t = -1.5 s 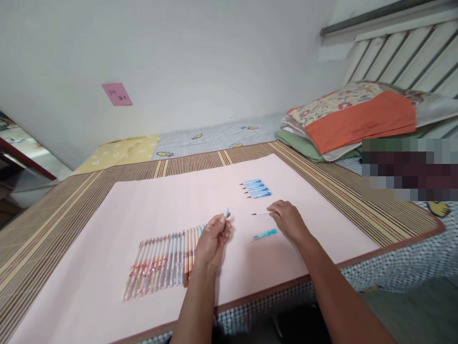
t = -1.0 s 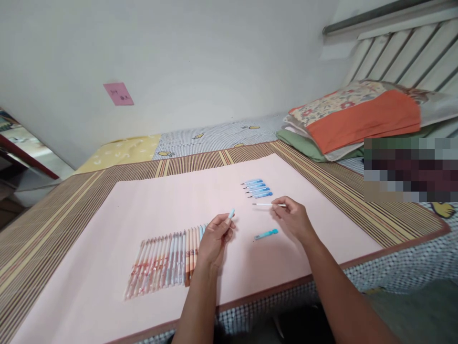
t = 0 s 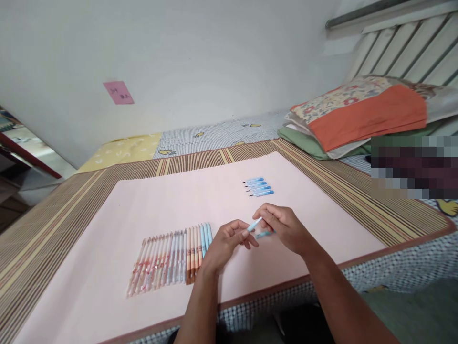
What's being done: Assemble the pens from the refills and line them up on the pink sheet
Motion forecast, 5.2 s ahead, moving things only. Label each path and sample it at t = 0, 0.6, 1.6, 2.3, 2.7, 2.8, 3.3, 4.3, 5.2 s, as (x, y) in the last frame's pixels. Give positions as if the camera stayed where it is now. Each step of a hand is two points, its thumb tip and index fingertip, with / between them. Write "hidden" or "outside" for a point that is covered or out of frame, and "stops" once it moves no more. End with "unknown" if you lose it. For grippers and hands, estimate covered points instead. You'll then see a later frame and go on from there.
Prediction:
light blue pen barrel: (252, 227) (246, 234) (243, 235) (243, 235) (243, 237) (243, 236) (244, 234) (230, 219) (233, 223)
white pen refill: (258, 222) (256, 219) (254, 216) (253, 215) (250, 219) (250, 218) (253, 217) (245, 217) (258, 213)
left hand: (251, 230)/(255, 233) (247, 229)/(256, 236) (244, 227)/(253, 238) (244, 225)/(252, 234) (248, 227)/(247, 235) (248, 227)/(245, 235) (248, 223)/(252, 233) (235, 215)/(233, 218) (238, 224)/(237, 223)
right hand: (261, 210)/(256, 220) (261, 209)/(256, 212) (255, 205)/(253, 213) (256, 203)/(252, 212) (250, 207)/(248, 218) (250, 207)/(248, 218) (253, 206)/(250, 217) (250, 211)/(247, 217) (265, 204)/(262, 210)

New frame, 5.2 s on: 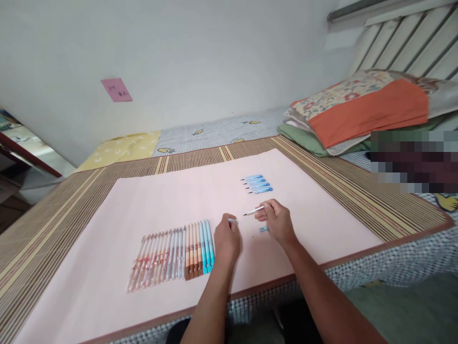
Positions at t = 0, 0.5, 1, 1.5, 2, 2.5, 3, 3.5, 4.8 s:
light blue pen barrel: (232, 220) (225, 220) (221, 219) (219, 219) (228, 220) (233, 220) (227, 217) (229, 217) (212, 216)
white pen refill: (257, 210) (256, 212) (251, 212) (252, 212) (252, 211) (251, 213) (258, 206) (258, 206) (241, 209)
left hand: (237, 221)/(236, 220) (229, 218)/(229, 221) (227, 217)/(227, 221) (225, 220)/(227, 220) (230, 222)/(231, 223) (232, 222)/(232, 223) (233, 217)/(235, 220) (236, 217)/(237, 219) (208, 208)/(210, 209)
right hand: (264, 201)/(260, 207) (262, 202)/(258, 208) (256, 204)/(253, 210) (259, 203)/(256, 209) (259, 202)/(256, 208) (258, 205)/(254, 209) (269, 197)/(264, 202) (269, 196)/(265, 202) (254, 210)/(250, 209)

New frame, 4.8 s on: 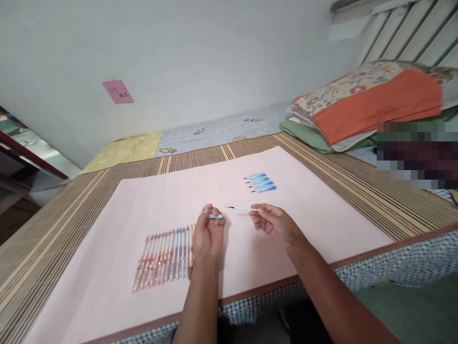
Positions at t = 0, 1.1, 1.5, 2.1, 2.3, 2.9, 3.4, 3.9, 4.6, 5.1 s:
light blue pen barrel: (214, 216) (219, 214) (244, 223) (249, 231) (246, 230) (240, 229) (241, 224) (242, 223) (249, 226) (249, 226)
white pen refill: (244, 208) (242, 212) (257, 212) (251, 212) (249, 212) (243, 213) (246, 213) hidden hidden hidden
turquoise pen top: (269, 229) (269, 229) (269, 229) (269, 229) (269, 229) (269, 229) (269, 213) (267, 215) (270, 218) (267, 216)
left hand: (210, 208)/(212, 208) (221, 208)/(222, 210) (244, 216)/(241, 224) (254, 222)/(257, 222) (251, 219)/(253, 222) (243, 213)/(247, 219) (246, 213)/(249, 220) (247, 220)/(249, 228) (252, 227)/(255, 228) (254, 224)/(256, 231)
right hand: (257, 209)/(253, 208) (255, 210)/(252, 210) (261, 205)/(259, 209) (250, 211)/(246, 220) (247, 211)/(242, 219) (271, 218)/(266, 214) (267, 215)/(265, 215) (263, 215)/(260, 214) (263, 222)/(261, 222) (262, 220)/(258, 215)

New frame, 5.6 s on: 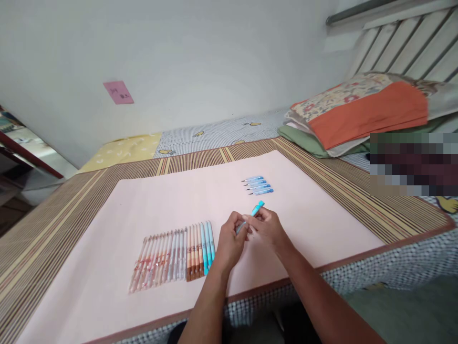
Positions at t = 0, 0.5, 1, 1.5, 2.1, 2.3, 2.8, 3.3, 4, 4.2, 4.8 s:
light blue pen barrel: (244, 224) (243, 224) (244, 221) (246, 220) (248, 221) (247, 233) (245, 224) (247, 222) (241, 220) (239, 216) (226, 210)
left hand: (251, 223)/(248, 225) (250, 225)/(244, 217) (249, 222)/(247, 224) (252, 222)/(242, 214) (255, 225)/(243, 206) (254, 227)/(246, 208) (251, 225)/(242, 205) (253, 227)/(244, 208) (246, 220)/(240, 214) (243, 217)/(237, 214) (220, 211)/(219, 210)
right hand: (243, 217)/(252, 221) (244, 216)/(248, 220) (251, 212)/(246, 214) (243, 216)/(249, 220) (244, 214)/(247, 222) (250, 215)/(243, 218) (241, 215)/(251, 224) (244, 219)/(241, 223) (248, 208)/(247, 213) (251, 208)/(250, 209) (265, 201)/(243, 207)

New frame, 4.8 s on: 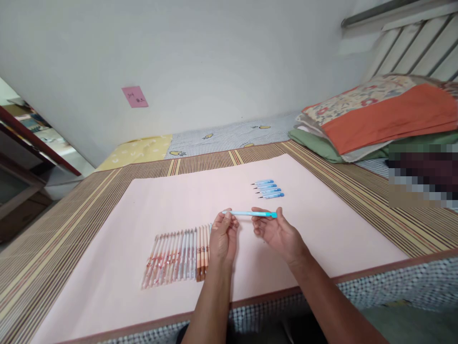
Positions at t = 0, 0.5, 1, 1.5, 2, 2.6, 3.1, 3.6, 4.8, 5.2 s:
light blue pen barrel: (237, 212) (239, 213) (238, 214) (238, 220) (231, 232) (225, 238) stops
turquoise pen top: (266, 214) (269, 216) (266, 216) (263, 241) (243, 257) (232, 262) (232, 263) (229, 264) stops
left hand: (231, 212)/(230, 211) (233, 212)/(233, 212) (234, 212)/(233, 214) (236, 214)/(235, 217) (186, 213)/(187, 212) (194, 213)/(194, 211) (195, 214)/(195, 211) (197, 213)/(197, 212) (200, 211)/(200, 210) (199, 211)/(200, 209)
right hand: (278, 205)/(254, 210) (287, 203)/(255, 210) (278, 205)/(257, 212) (255, 229)/(250, 233) (232, 245)/(234, 233) (230, 247)/(229, 239) (242, 277)/(240, 269) (240, 274)/(236, 270) (274, 210)/(269, 211) (278, 198)/(271, 196)

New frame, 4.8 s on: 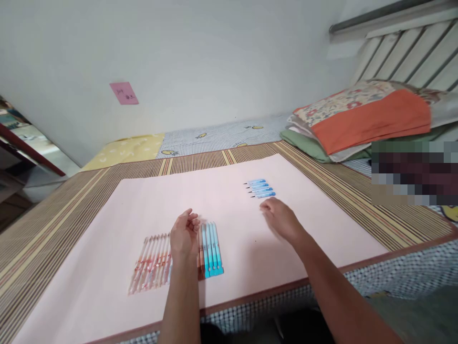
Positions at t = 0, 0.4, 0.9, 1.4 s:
short blue pen: (264, 195) (262, 197) (266, 203) (274, 208)
left hand: (190, 212)/(191, 211) (190, 212)/(191, 210) (188, 213)/(188, 211) (172, 289)/(179, 286)
right hand: (265, 210)/(260, 210) (270, 198)/(262, 196) (282, 212)/(273, 212) (299, 295)/(297, 299)

